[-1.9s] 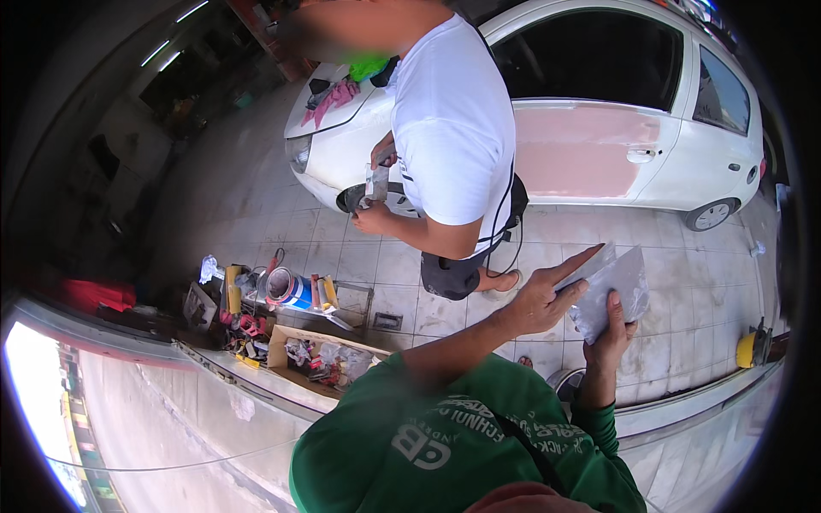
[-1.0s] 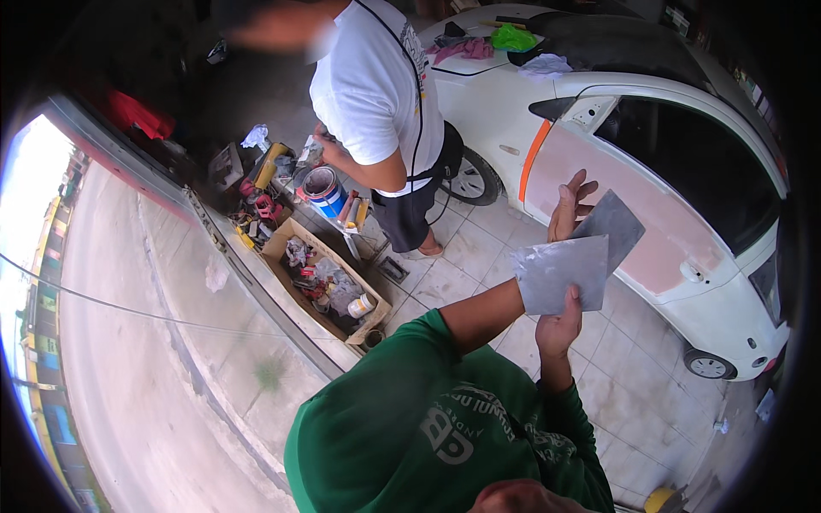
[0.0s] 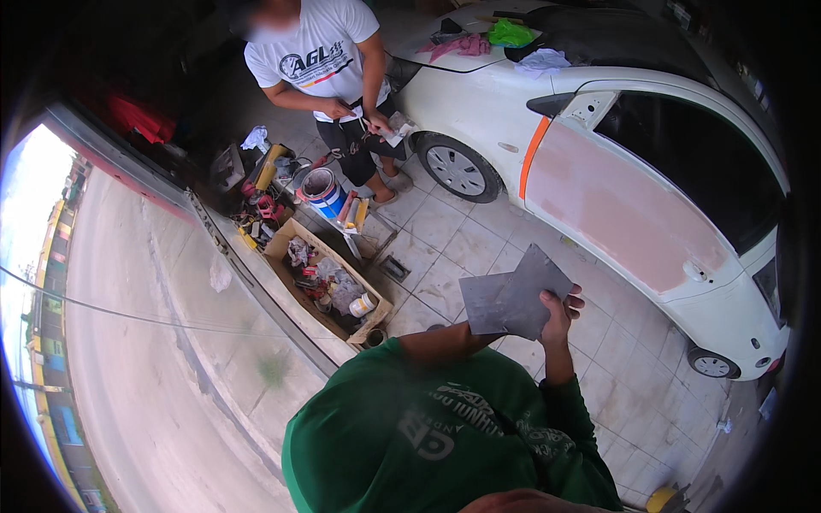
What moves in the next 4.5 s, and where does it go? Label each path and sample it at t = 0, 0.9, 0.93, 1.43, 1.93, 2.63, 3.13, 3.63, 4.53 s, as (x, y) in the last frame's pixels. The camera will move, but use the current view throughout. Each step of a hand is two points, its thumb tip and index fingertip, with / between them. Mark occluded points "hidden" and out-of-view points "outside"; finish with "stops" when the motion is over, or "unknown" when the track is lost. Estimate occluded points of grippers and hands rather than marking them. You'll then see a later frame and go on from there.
gray metal putty spreader: (500, 304) (608, 261) (602, 268) (554, 209) (582, 277) (564, 257) (558, 322) (528, 280) (561, 278)
gray metal putty spreader: (541, 277) (621, 222) (610, 220) (636, 283) (587, 324) (563, 350) (574, 333) (548, 292) (593, 258)
left hand: (524, 275)/(539, 268) (546, 302)/(559, 285) (545, 281)/(560, 272) (547, 207)/(554, 198) (560, 276)/(584, 276) (553, 261)/(561, 245) (549, 324)/(551, 322) (513, 286)/(530, 285) (542, 231)/(579, 248)
right hand: (542, 299)/(543, 278) (621, 271)/(612, 254) (619, 275)/(608, 257) (636, 291)/(632, 281) (599, 329)/(600, 318) (577, 349)/(564, 345) (580, 341)/(561, 324) (517, 430)/(512, 441) (570, 294)/(577, 272)

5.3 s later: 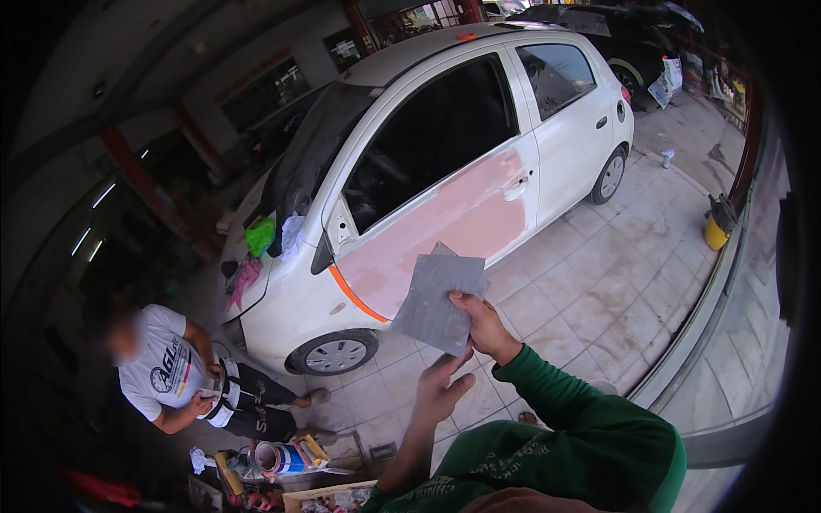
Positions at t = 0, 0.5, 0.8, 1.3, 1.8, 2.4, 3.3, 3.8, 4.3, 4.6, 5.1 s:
gray metal putty spreader: (440, 303) (463, 364) (456, 376) (459, 377) (465, 382) (437, 383) (432, 319) (465, 394) (467, 348) (440, 335) (477, 301)
gray metal putty spreader: (441, 254) (480, 382) (469, 386) (472, 390) (474, 395) (424, 354) (443, 284) (455, 368) (487, 364) (510, 328) (494, 312)
left hand: (462, 372)/(464, 354) (440, 379)/(445, 374) (445, 383)/(451, 380) (444, 386)/(449, 382) (451, 393)/(458, 390) (408, 356)/(442, 340) (468, 367)/(458, 333) (431, 385)/(447, 370) (458, 353)/(457, 338) (432, 336)/(427, 321) (486, 323)/(484, 309)
right hand: (449, 301)/(432, 295) (476, 371)/(475, 366) (479, 384)/(487, 378) (478, 384)/(482, 378) (482, 387)/(488, 384) (449, 381)/(437, 371) (447, 307)/(430, 306) (469, 378)/(454, 381) (489, 344)/(479, 348) (521, 303)/(504, 288) (508, 274)/(471, 277)

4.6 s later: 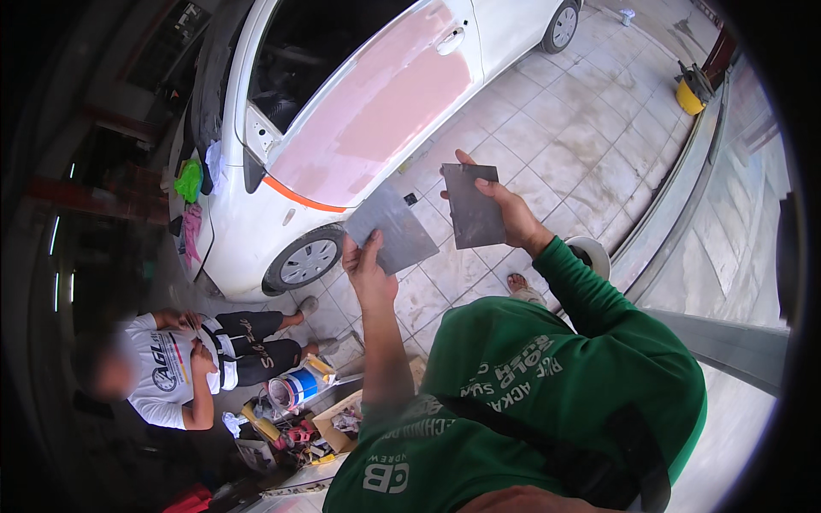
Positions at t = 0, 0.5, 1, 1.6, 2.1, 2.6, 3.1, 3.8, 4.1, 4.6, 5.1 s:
gray metal putty spreader: (391, 228) (425, 179) (402, 195) (426, 235) (351, 245) (280, 187) (290, 192) (329, 213) (350, 244) (339, 208) (370, 266)
gray metal putty spreader: (475, 205) (449, 188) (444, 233) (511, 216) (505, 228) (499, 237) (490, 236) (472, 226) (442, 196) (366, 223) (454, 210)
left hand: (382, 232)/(371, 215) (441, 204)/(436, 188) (413, 203)/(413, 198) (424, 236)/(427, 236) (349, 243)/(352, 249) (283, 193)/(287, 195) (293, 196)/(295, 195) (333, 215)/(335, 218) (344, 235)/(352, 241) (334, 204)/(332, 206) (367, 251)/(377, 243)
right hand: (482, 174)/(457, 155) (457, 139)/(412, 149) (436, 209)/(422, 199) (505, 182)/(485, 206) (566, 248)/(571, 252) (482, 224)/(495, 224) (477, 231)/(495, 232) (465, 214)/(486, 208) (435, 176)/(432, 189) (365, 193)/(356, 209) (463, 193)/(454, 194)

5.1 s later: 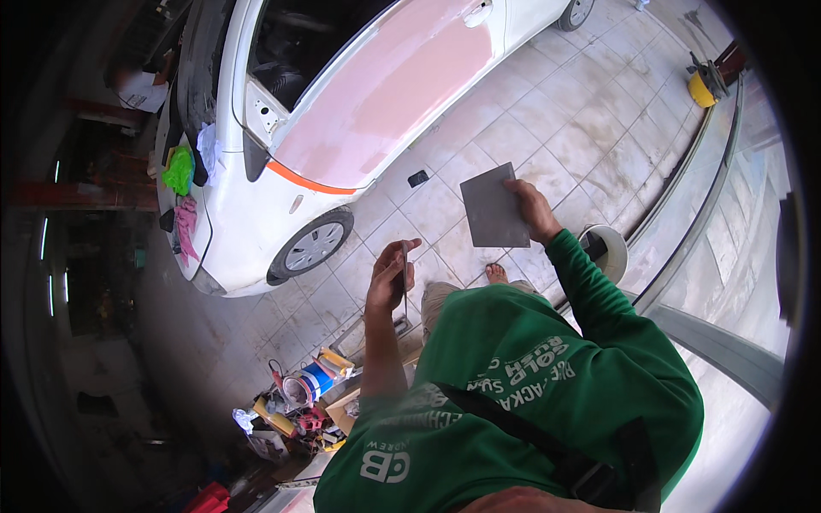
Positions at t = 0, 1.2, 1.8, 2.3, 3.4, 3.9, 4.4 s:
gray metal putty spreader: (405, 272) (349, 334) (368, 311) (368, 306) (386, 383) (396, 397) (406, 412)
gray metal putty spreader: (495, 208) (357, 308) (370, 276) (399, 259) (381, 257) (330, 275) (328, 294)
left hand: (402, 256)/(410, 245) (335, 320)/(340, 312) (356, 292)/(356, 282) (354, 307)/(346, 292) (392, 390)/(392, 390) (514, 371)/(515, 373) (409, 415)/(406, 417)
right hand: (507, 191)/(494, 189) (530, 390)/(532, 384) (519, 313)/(515, 288) (398, 247)/(393, 245) (378, 248)/(378, 256) (334, 269)/(327, 270) (319, 292)/(329, 294)

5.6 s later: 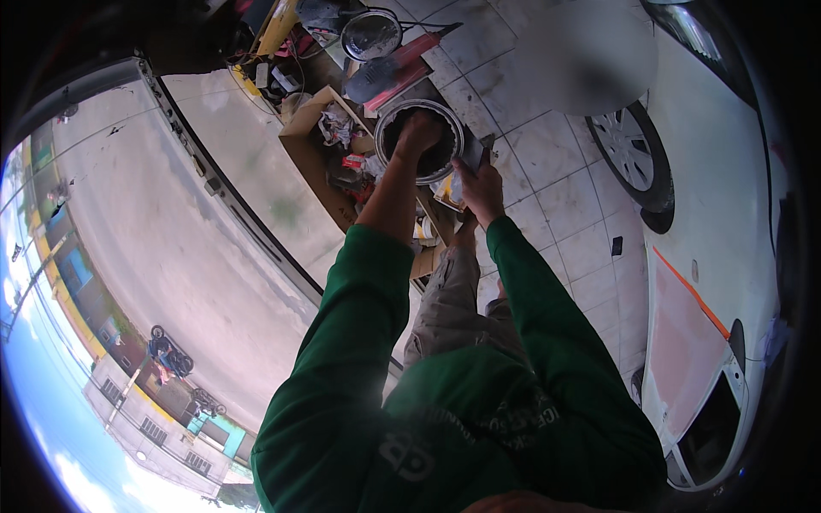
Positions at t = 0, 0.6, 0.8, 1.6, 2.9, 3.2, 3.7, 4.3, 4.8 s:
gray metal putty spreader: hidden (419, 120) (390, 149) (372, 376) (577, 326) (559, 337) (599, 411) (571, 453) (558, 452)
gray metal putty spreader: (472, 164) (501, 174) (525, 190) (438, 190) (592, 272) (583, 285) (632, 394) (599, 447) (589, 445)
red hardener tube: (457, 167) (457, 167) (457, 167) hidden hidden (467, 159) (562, 354) (604, 371) (639, 385)
left hand: (437, 126)/(435, 126) (415, 132)/(417, 136) (401, 147)/(406, 141) (346, 395)/(345, 395) (477, 165)/(468, 146) (474, 176)/(465, 168) (572, 375)/(576, 358) outside (610, 412)/(627, 396)
right hand: (455, 159)/(476, 147) (501, 167)/(496, 179) (529, 183)/(521, 189) (508, 143)/(436, 140) (604, 315)/(585, 299) (594, 331)/(574, 317) (616, 418)/(615, 402) (581, 462)/(588, 451) (567, 462)/(573, 448)

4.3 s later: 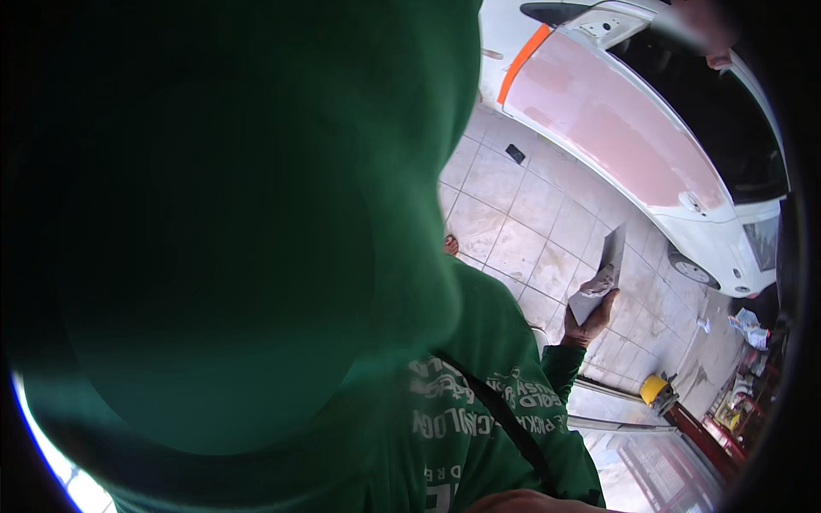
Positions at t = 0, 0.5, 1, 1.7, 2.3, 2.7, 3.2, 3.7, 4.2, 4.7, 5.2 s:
gray metal putty spreader: (591, 295) (551, 291) (593, 301) (610, 325) (621, 297) (602, 256) (575, 244) (567, 247) (537, 232) (470, 223) (432, 211)
gray metal putty spreader: (612, 253) (578, 247) (618, 261) (636, 293) (652, 271) (638, 232) (611, 214) (604, 216) (563, 188) (462, 172) (423, 170)
red hardener tube: (453, 148) (482, 113) (491, 209) (565, 259) (612, 265) (561, 238) (532, 223) (529, 237) (448, 210) (307, 185) (301, 151)
left hand: (648, 50)/(644, 45) (464, 146)/(479, 130) (477, 229)/(491, 219) (563, 258)/(575, 254) (599, 251)/(614, 264) (558, 235)/(581, 221) (519, 220)/(531, 221) (523, 226)/(529, 228) (441, 219)/(452, 209) (311, 187)/(308, 182) (302, 153)/(295, 157)
right hand: (617, 291)/(608, 272) (583, 295)/(569, 273) (618, 304)/(603, 284) (632, 330)/(619, 310) (647, 309)/(632, 283) (632, 270)/(613, 244) (609, 252)/(587, 227) (601, 248)/(577, 229) (573, 230)/(553, 212) (498, 200)/(475, 194) (455, 187)/(435, 191)

